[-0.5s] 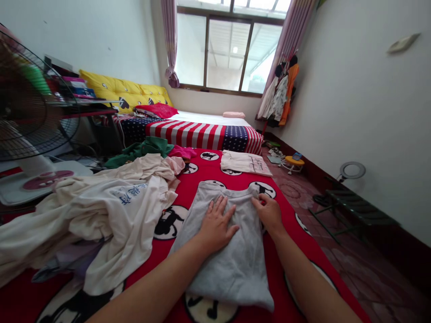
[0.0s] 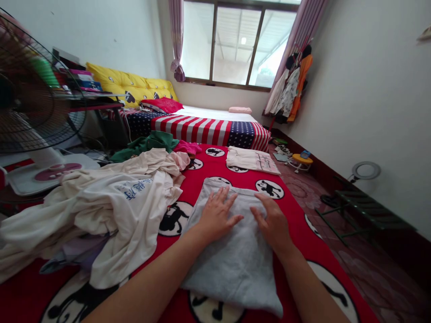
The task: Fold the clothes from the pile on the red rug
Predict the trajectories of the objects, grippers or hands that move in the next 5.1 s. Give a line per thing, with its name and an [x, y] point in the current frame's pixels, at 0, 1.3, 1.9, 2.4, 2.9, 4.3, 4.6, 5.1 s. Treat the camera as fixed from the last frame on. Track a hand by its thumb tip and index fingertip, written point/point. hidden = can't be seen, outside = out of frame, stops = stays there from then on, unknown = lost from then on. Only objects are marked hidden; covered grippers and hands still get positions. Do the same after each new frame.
light gray T-shirt: [232, 247] [229, 237] [232, 246] [232, 239] [228, 230] [249, 215] stops
left hand: [240, 217]/[235, 195] [222, 205]/[218, 184] [230, 212]/[223, 192] [228, 211]/[222, 193] [214, 204]/[212, 191] [173, 175]/[183, 173] [199, 180]/[201, 178] [204, 225]/[202, 214]
right hand: [253, 208]/[254, 195] [210, 176]/[211, 178] [238, 209]/[242, 193] [243, 241]/[243, 215] [220, 294]/[217, 253] [294, 208]/[296, 212] [293, 221]/[292, 217] [219, 238]/[213, 235]

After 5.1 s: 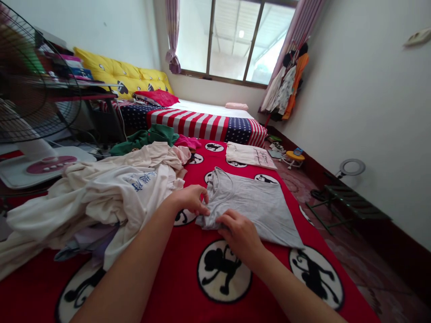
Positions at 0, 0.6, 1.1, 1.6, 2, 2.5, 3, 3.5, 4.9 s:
light gray T-shirt: [249, 206] [251, 207] [250, 205] [254, 207] [260, 206] [253, 201] stops
left hand: [209, 215]/[206, 206] [207, 216]/[204, 206] [205, 217]/[206, 219] [227, 195]/[229, 196] [245, 199]/[248, 190] [247, 205]/[243, 189] [247, 206]/[243, 190] [247, 205]/[243, 190] [222, 172]/[211, 165]
right hand: [223, 227]/[217, 225] [225, 223]/[222, 224] [226, 222]/[224, 222] [218, 235]/[216, 237] [244, 200]/[247, 187] [281, 213]/[293, 204] [268, 193]/[275, 186] [256, 189]/[261, 183] [259, 189]/[266, 183]

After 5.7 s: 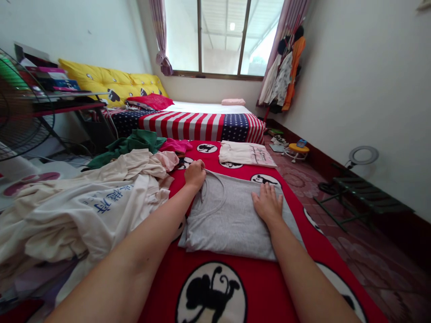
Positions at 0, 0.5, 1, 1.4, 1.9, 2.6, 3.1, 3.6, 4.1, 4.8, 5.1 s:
light gray T-shirt: [236, 214] [236, 215] [238, 217] [238, 217] [238, 217] [238, 217] [238, 217] [239, 218] [240, 217] [240, 217] [245, 217]
left hand: [202, 171]/[205, 168] [200, 172]/[207, 170] [240, 207]/[238, 190] [226, 215]/[227, 193] [212, 231]/[219, 207] [188, 245]/[197, 229] [185, 250]/[186, 243] [227, 205]/[233, 197] [232, 212]/[230, 196] [232, 211]/[231, 195] unknown

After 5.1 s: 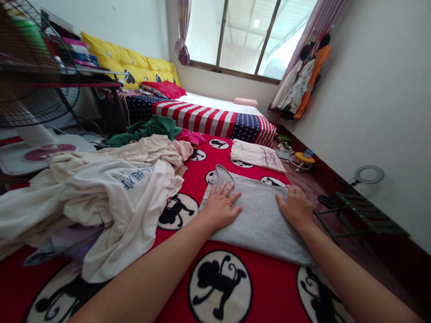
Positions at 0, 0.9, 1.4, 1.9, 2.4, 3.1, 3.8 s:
light gray T-shirt: [256, 214] [266, 152] [271, 120] [259, 154] stops

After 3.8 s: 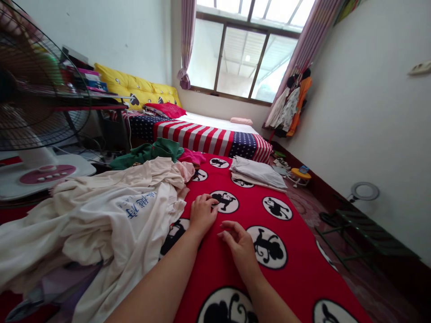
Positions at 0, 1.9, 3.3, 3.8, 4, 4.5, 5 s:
cream garment with yellow print: [140, 172] [140, 172] [138, 175] [159, 182] [176, 187] [237, 209] [233, 206]
left hand: [217, 207]/[218, 204] [217, 207]/[218, 203] [139, 183]/[122, 182] unknown
right hand: [223, 232]/[221, 226] [238, 189]/[242, 184] [215, 233]/[214, 229] [220, 228]/[222, 218] [235, 225]/[250, 203] [299, 224]/[302, 224] [266, 218]/[275, 208]

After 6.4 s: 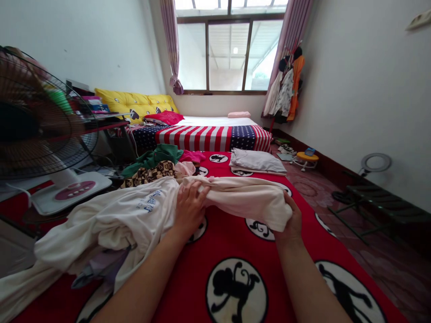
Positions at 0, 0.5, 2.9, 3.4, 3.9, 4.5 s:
cream garment with yellow print: [242, 197] [241, 192] [238, 235] [228, 224] [226, 228] [229, 229]
left hand: [204, 204]/[211, 188] [196, 191]/[203, 179] [222, 219]/[221, 202] [177, 175]/[187, 176] [204, 196]/[200, 186] [199, 207]/[200, 178]
right hand: [283, 189]/[271, 188] [291, 191]/[287, 184] [255, 197]/[233, 205] [273, 194]/[276, 194] [240, 213]/[240, 200] [244, 206]/[248, 192]

